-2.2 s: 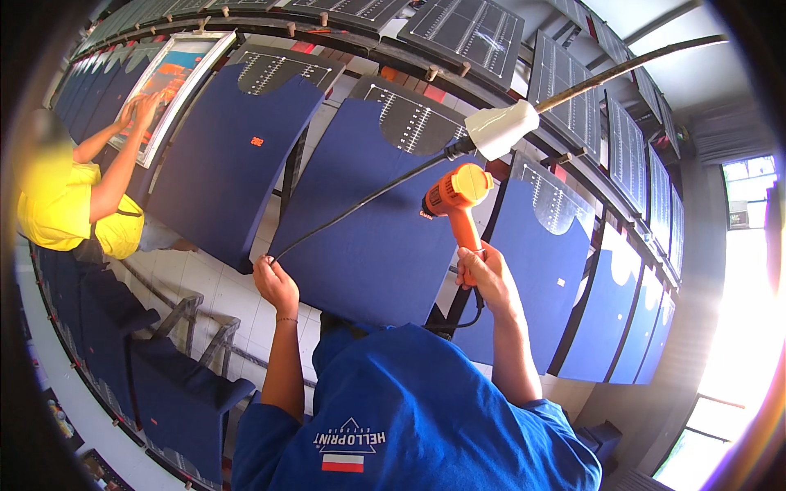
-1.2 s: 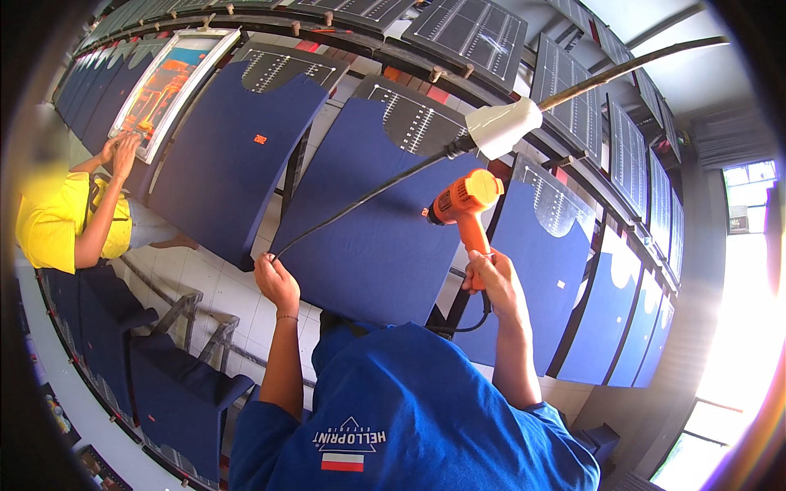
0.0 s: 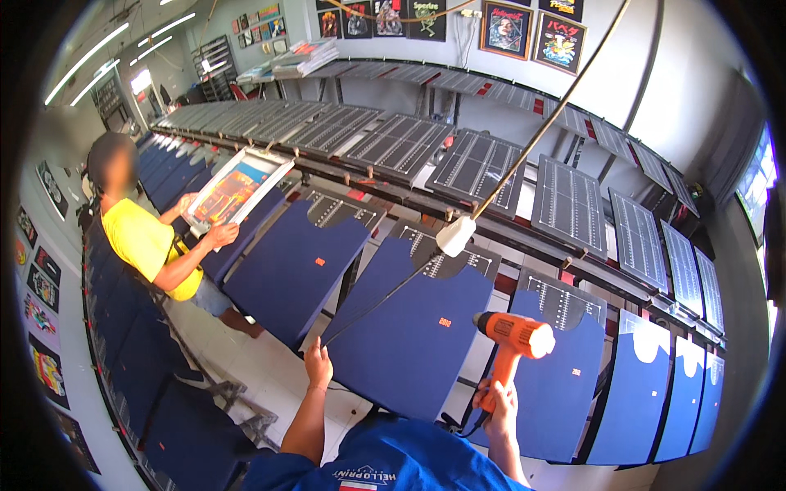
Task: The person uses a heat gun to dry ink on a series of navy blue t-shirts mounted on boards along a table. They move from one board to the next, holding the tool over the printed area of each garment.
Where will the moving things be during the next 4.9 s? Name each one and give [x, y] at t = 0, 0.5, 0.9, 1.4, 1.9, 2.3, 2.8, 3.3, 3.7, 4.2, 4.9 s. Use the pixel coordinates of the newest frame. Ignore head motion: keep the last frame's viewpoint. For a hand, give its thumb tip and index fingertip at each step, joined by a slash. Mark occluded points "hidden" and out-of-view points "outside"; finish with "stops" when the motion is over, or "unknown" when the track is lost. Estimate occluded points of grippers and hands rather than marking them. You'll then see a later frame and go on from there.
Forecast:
orange heat gun: [511, 345] [490, 358] [369, 328] [275, 271] [310, 225] [314, 237] stops
black power cord: [381, 301] [381, 301] [362, 302] [244, 259] [190, 293] [251, 246] [251, 246] [254, 247] [256, 249] stops
left hand: [326, 346]/[320, 335] [325, 346]/[321, 338] [285, 336]/[290, 335] [187, 304]/[190, 298] [186, 315]/[187, 318] [211, 274]/[215, 281] stops
right hand: [496, 383]/[494, 375] [464, 401]/[463, 391] [347, 361]/[350, 357] [271, 299]/[276, 305] [297, 241]/[300, 251] [298, 257]/[303, 266] [292, 259]/[298, 267] [294, 260]/[301, 267] stops

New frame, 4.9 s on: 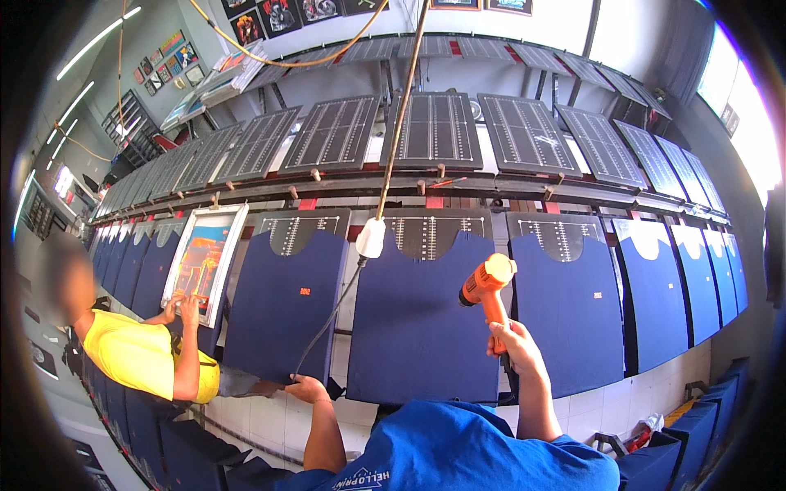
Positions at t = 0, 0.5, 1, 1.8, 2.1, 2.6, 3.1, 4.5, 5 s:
orange heat gun: [488, 287] [560, 288] [564, 293] [546, 287] [498, 296] [341, 308] [268, 278] [285, 272] [288, 273]
black power cord: [329, 320] [325, 308] [336, 304] [335, 307] [346, 318] [281, 324] [229, 308] [246, 318] [245, 319]
left hand: [291, 375]/[292, 383] [291, 371]/[293, 379] [296, 367]/[297, 376] [299, 371]/[299, 377] [301, 378]/[299, 382] [231, 366]/[229, 367] [194, 344]/[194, 346] [202, 342]/[196, 348] [200, 342]/[194, 347]
right hand: [492, 324]/[488, 324] [527, 334]/[530, 315] [531, 337]/[536, 319] [524, 332]/[524, 315] [486, 343]/[484, 328] [340, 354]/[345, 346] [268, 307]/[276, 310] [277, 303]/[289, 306] [280, 306]/[293, 306]

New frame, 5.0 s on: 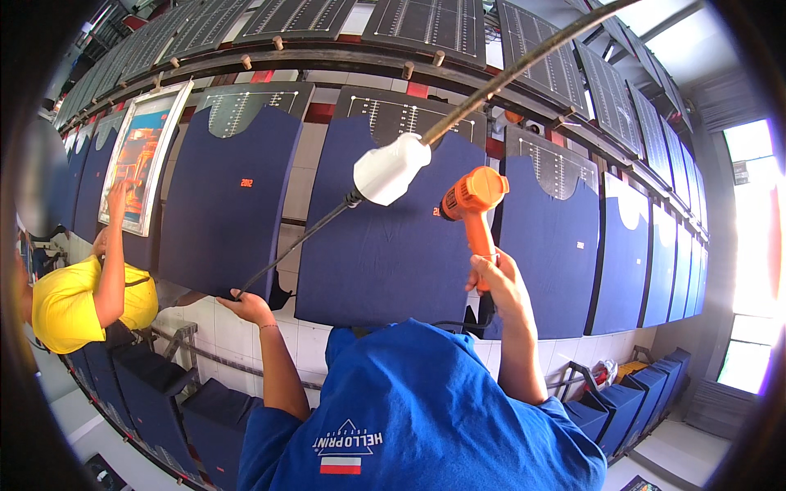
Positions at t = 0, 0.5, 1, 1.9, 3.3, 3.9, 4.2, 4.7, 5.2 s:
orange heat gun: [474, 205] [483, 208] [478, 209] [545, 239] [567, 242] [556, 262] [514, 262] [331, 260] [201, 188]
black power cord: [295, 243] [293, 240] [291, 236] [296, 214] [363, 205] [369, 212] [348, 214] [252, 250] [170, 214]
right hand: [475, 256]/[470, 249] [484, 258]/[477, 253] [482, 260]/[475, 255] [519, 288]/[515, 269] [536, 295]/[533, 274] [531, 320]/[522, 295] [497, 330]/[488, 306] [345, 327]/[340, 299] [200, 234]/[213, 230]

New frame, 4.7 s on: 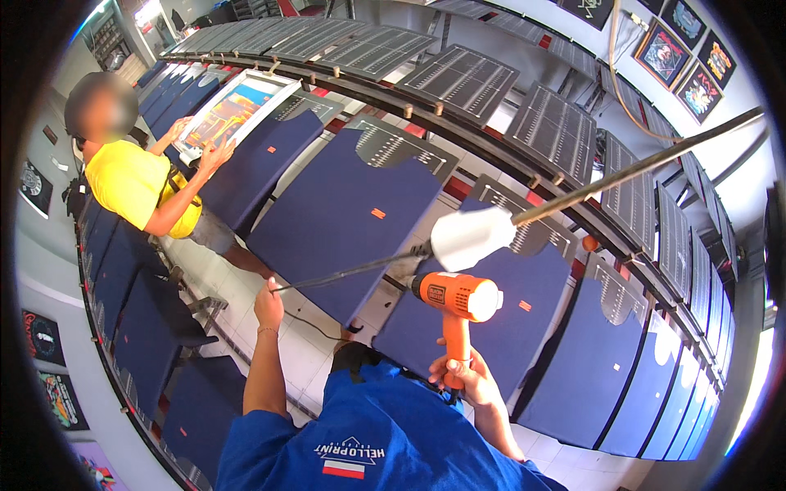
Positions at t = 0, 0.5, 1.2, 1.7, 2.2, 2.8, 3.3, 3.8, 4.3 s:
orange heat gun: [457, 307] [370, 197] [380, 185] [379, 186] [380, 187] [387, 190] [389, 194] [385, 191] [400, 194]
black power cord: [349, 271] [279, 198] [300, 216] [298, 212] [301, 214] [299, 213] [298, 208] [300, 212] [303, 205]
left hand: [272, 281]/[275, 288] [218, 220]/[221, 228] [222, 216]/[229, 222] stops
right hand: [450, 362]/[442, 342] [359, 232]/[359, 236] [360, 215]/[367, 223] [359, 215]/[367, 222] [359, 217]/[368, 223] [363, 220]/[372, 227] [369, 224]/[375, 227] [362, 222]/[368, 227] [359, 227]/[377, 227]

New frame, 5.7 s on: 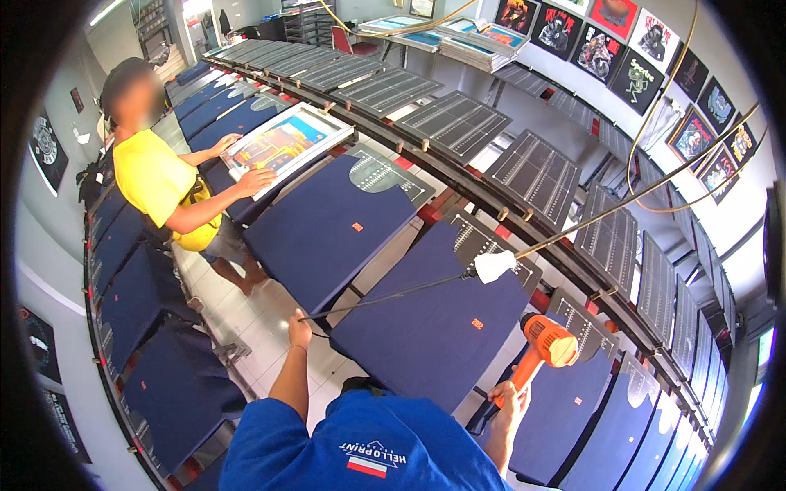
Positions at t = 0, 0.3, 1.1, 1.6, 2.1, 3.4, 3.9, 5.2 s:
orange heat gun: [543, 349] [523, 346] [396, 309] [329, 213] [356, 200] [356, 202] [360, 205] [352, 200]
black power cord: [386, 297] [377, 342] [287, 294] [293, 194] [297, 214] stops
left hand: [299, 308]/[299, 319] [292, 348]/[292, 360] [224, 267]/[223, 276] [223, 208]/[225, 220] [229, 203]/[225, 215] stops
right hand: [509, 383]/[516, 368] [500, 382]/[498, 368] [386, 325]/[383, 318] [312, 236]/[317, 242] [335, 220]/[340, 228] [333, 221]/[339, 229] [336, 223]/[344, 232] [332, 221]/[340, 226]

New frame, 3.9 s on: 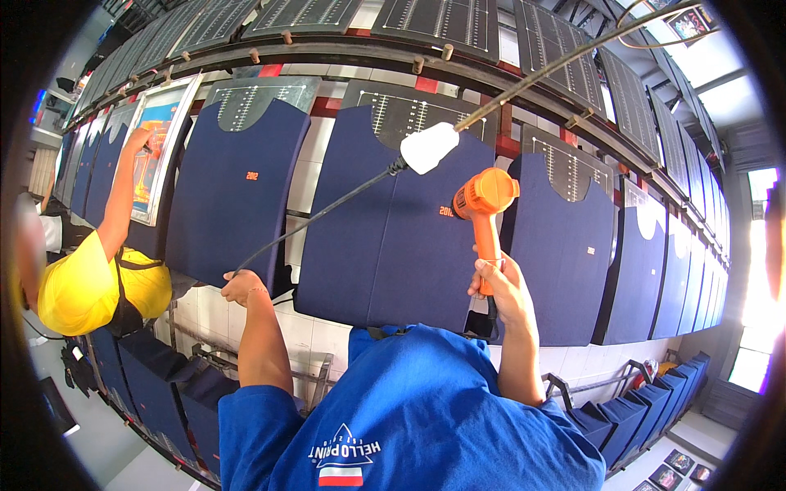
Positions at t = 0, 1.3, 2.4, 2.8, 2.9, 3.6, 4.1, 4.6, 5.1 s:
orange heat gun: [484, 206] [474, 206] [530, 252] [525, 241] [524, 239] [526, 247] [504, 248] [364, 243] [205, 194]
black power cord: [317, 215] [318, 210] [332, 212] [335, 219] [337, 218] [329, 208] [344, 240] [265, 224] [208, 194]
left hand: [225, 276]/[230, 291] [226, 274]/[230, 288] [232, 274]/[232, 282] [234, 278]/[233, 282] [234, 278]/[234, 281] [235, 275]/[236, 279] [247, 297]/[252, 301] [177, 279]/[180, 279] [141, 246]/[140, 248]
right hand: [481, 257]/[476, 250] [480, 260]/[471, 248] [508, 309]/[501, 282] [497, 298]/[494, 271] [496, 297]/[493, 270] [504, 306]/[497, 277] [488, 311]/[479, 284] [368, 315]/[364, 288] [204, 240]/[217, 237]

